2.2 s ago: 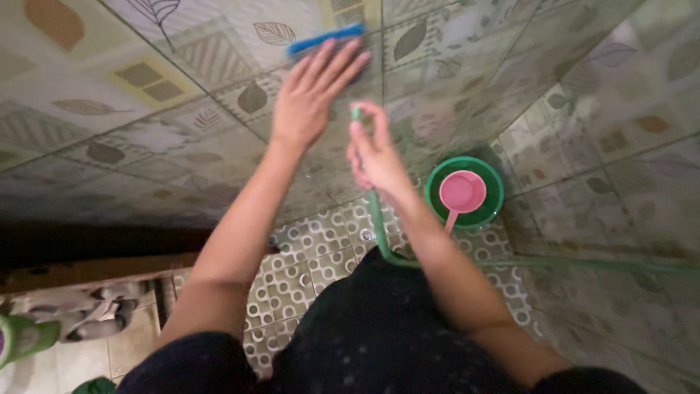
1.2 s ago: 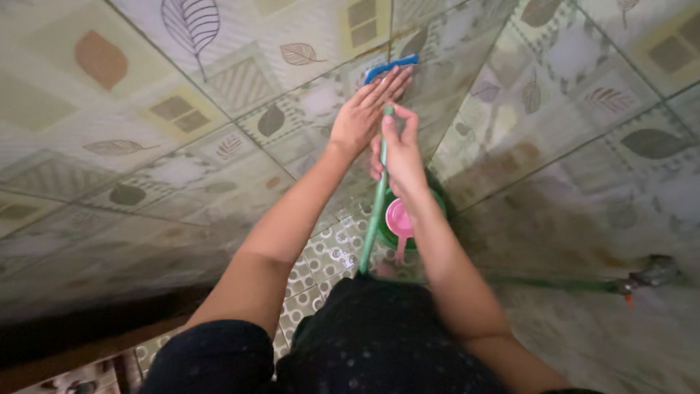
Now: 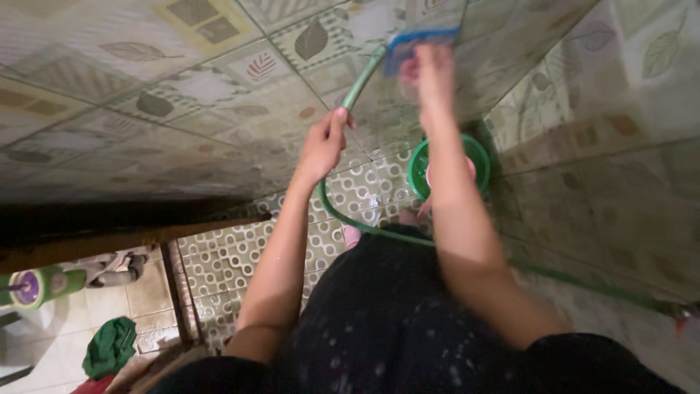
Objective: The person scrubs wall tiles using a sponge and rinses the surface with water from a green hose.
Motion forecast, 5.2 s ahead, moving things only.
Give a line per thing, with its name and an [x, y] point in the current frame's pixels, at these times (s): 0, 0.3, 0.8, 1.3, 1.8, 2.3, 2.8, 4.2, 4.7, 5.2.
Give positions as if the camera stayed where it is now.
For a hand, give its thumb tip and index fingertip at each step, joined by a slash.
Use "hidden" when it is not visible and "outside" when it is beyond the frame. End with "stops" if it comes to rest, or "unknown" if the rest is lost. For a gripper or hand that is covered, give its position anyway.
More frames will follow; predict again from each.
blue sponge: [421, 44] [366, 83] [392, 87] [364, 119] [364, 126] [407, 84] [423, 105] outside outside outside
green hose: [350, 222] [332, 237] [324, 253] [329, 259] [338, 264] [347, 247] [362, 245] [357, 217] [380, 194] [400, 192]
left hand: [341, 111]/[352, 129] [305, 137]/[317, 159] [304, 153]/[312, 178] [314, 145]/[316, 160] [325, 155]/[326, 162] [348, 153]/[349, 159] [366, 141]/[364, 149] [350, 79]/[352, 115] [388, 42]/[385, 83] [423, 33]/[417, 76]
right hand: [420, 48]/[419, 52] [380, 76]/[372, 88] [394, 90]/[395, 89] [364, 115]/[361, 114] [354, 126]/[360, 116] [399, 89]/[409, 81] [417, 99]/[421, 96] [496, 11]/outside outside outside

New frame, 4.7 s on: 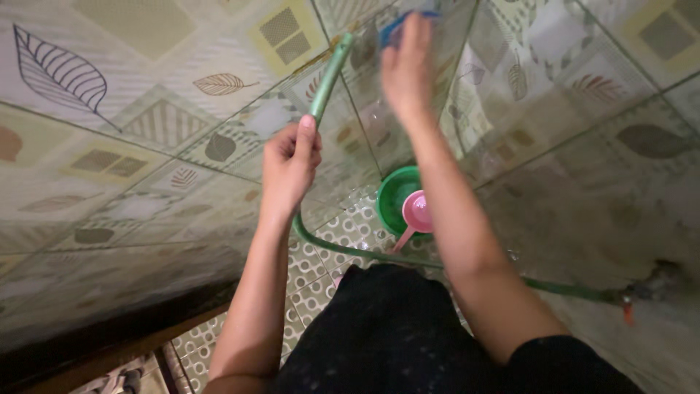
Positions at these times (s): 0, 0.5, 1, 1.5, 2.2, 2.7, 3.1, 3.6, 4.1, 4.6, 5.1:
blue sponge: [402, 26] [395, 31] [393, 95] [391, 131] [402, 112] [353, 150] [437, 108] [384, 145] [397, 145] [350, 171] [374, 156]
green hose: [337, 248] [353, 243] [351, 246] [346, 267] [349, 267] [346, 272] [343, 273] [361, 273] [366, 280] [339, 300] [338, 313]
left hand: [307, 120]/[316, 151] [332, 108]/[340, 140] [338, 132]/[343, 158] [323, 160]/[328, 184] [337, 168]/[338, 191] [327, 172]/[328, 194] [326, 177]/[327, 197] [357, 177]/[355, 194] [360, 185]/[358, 202] [308, 209]/[313, 228] [299, 221]/[305, 241]
right hand: [393, 55]/[413, 20] [402, 27]/[410, 18] [440, 49]/[453, 33] [386, 132]/[397, 121] [396, 116]/[409, 101] [349, 146]/[350, 142] [418, 110]/[437, 110] [371, 144]/[375, 138] [381, 146]/[385, 144] [356, 160]/[356, 159] [352, 162]/[359, 155]

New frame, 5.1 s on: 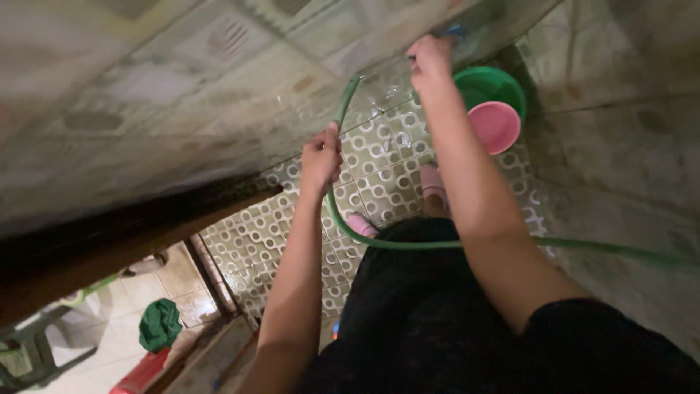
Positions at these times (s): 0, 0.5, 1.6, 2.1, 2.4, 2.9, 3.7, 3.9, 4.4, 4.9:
blue sponge: [446, 38] [350, 91] [297, 112] [393, 69] [328, 100] [228, 147] [388, 68] [412, 56] [303, 124] [368, 95]
green hose: [366, 241] [364, 255] [349, 244] [357, 243] [344, 247] [327, 247] [356, 247] [357, 246] [357, 242] [366, 239]
left hand: [333, 124]/[338, 150] [315, 147]/[324, 170] [283, 168]/[297, 187] [296, 163]/[309, 181] [275, 178]/[291, 194] [248, 193]/[267, 204] [284, 162]/[299, 179] [289, 159]/[304, 176] [299, 155]/[312, 175] [330, 143]/[335, 162]
right hand: [413, 45]/[425, 33] [357, 80]/[355, 80] [313, 103]/[307, 102] [392, 71]/[390, 66] [325, 99]/[322, 97] [246, 141]/[241, 142] [400, 65]/[398, 59] [409, 58]/[413, 47] [311, 123]/[311, 119] [372, 91]/[373, 83]

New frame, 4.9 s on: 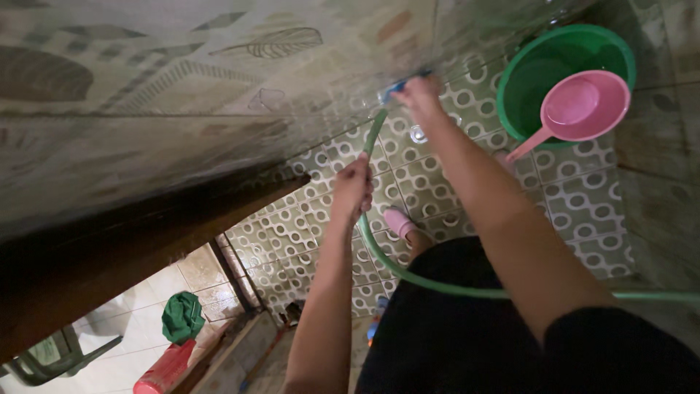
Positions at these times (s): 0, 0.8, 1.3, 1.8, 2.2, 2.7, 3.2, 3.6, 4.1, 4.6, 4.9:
blue sponge: [402, 85] [341, 114] [412, 77] [418, 74] [397, 71] [409, 70] [421, 72] [477, 44] [496, 25] [493, 12] outside
green hose: [405, 276] [386, 257] [395, 245] [396, 245] [397, 245] [398, 242] [403, 234] [408, 235] [430, 221] [435, 217] [447, 209]
left hand: [361, 156]/[367, 179] [341, 164]/[348, 186] [359, 149]/[365, 174] [359, 146]/[366, 170] [365, 143]/[372, 169] [367, 141]/[372, 167] [377, 132]/[382, 159] [390, 130]/[391, 158] [414, 117]/[414, 145] [423, 107]/[420, 137] [436, 95]/[431, 126]
right hand: [408, 81]/[409, 70] [337, 120]/[337, 109] [401, 93]/[416, 64] [401, 93]/[426, 58] [388, 110]/[412, 60] [386, 105]/[418, 66] [401, 92]/[425, 61] [450, 64]/[478, 36] [454, 69]/[516, 23] [460, 52]/outside [503, 13]/outside

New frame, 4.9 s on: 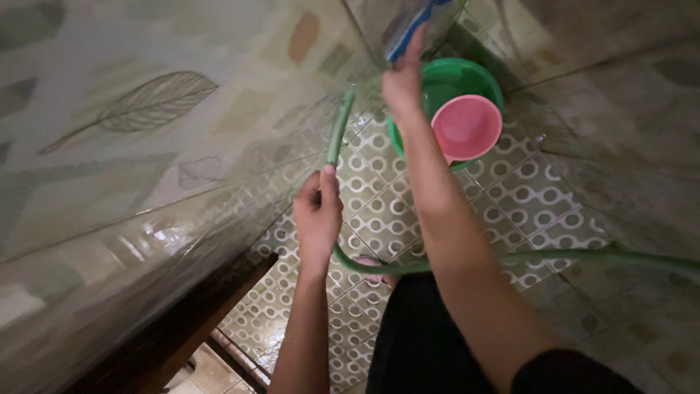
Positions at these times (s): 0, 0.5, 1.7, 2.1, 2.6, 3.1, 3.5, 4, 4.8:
blue sponge: [412, 28] [421, 4] [415, 23] [390, 37] outside outside outside [246, 25] outside
green hose: [377, 269] [403, 244] [406, 222] [401, 210] [399, 240] [375, 320] [351, 356] [332, 367] [317, 366]
left hand: [328, 170]/[338, 195] [363, 133]/[366, 161] [360, 104]/[365, 133] [351, 100]/[360, 125] [336, 86]/[349, 123] [270, 142]/[296, 173] [212, 194]/[249, 213] [152, 217]/[201, 230] [49, 159]/[137, 181]
right hand: [386, 71]/[417, 22] [398, 61]/outside [395, 35]/[415, 0] [388, 53]/[409, 18] outside [370, 2]/outside outside [265, 22]/outside outside

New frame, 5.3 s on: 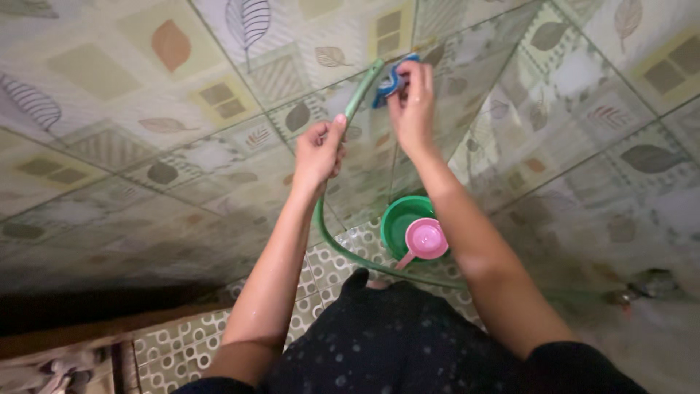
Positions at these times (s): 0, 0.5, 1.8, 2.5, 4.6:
blue sponge: [393, 81] [461, 71] [338, 87] [301, 107] hidden
green hose: [352, 256] [362, 243] [323, 254] [300, 273] [255, 299]
left hand: [340, 118]/[343, 141] [367, 102]/[365, 126] [285, 130]/[295, 152] [245, 160]/[259, 178] [144, 241]/[174, 246]
right hand: [403, 86]/[410, 65] [462, 73]/[484, 52] [349, 98]/[350, 74] [308, 114]/[302, 96] unknown

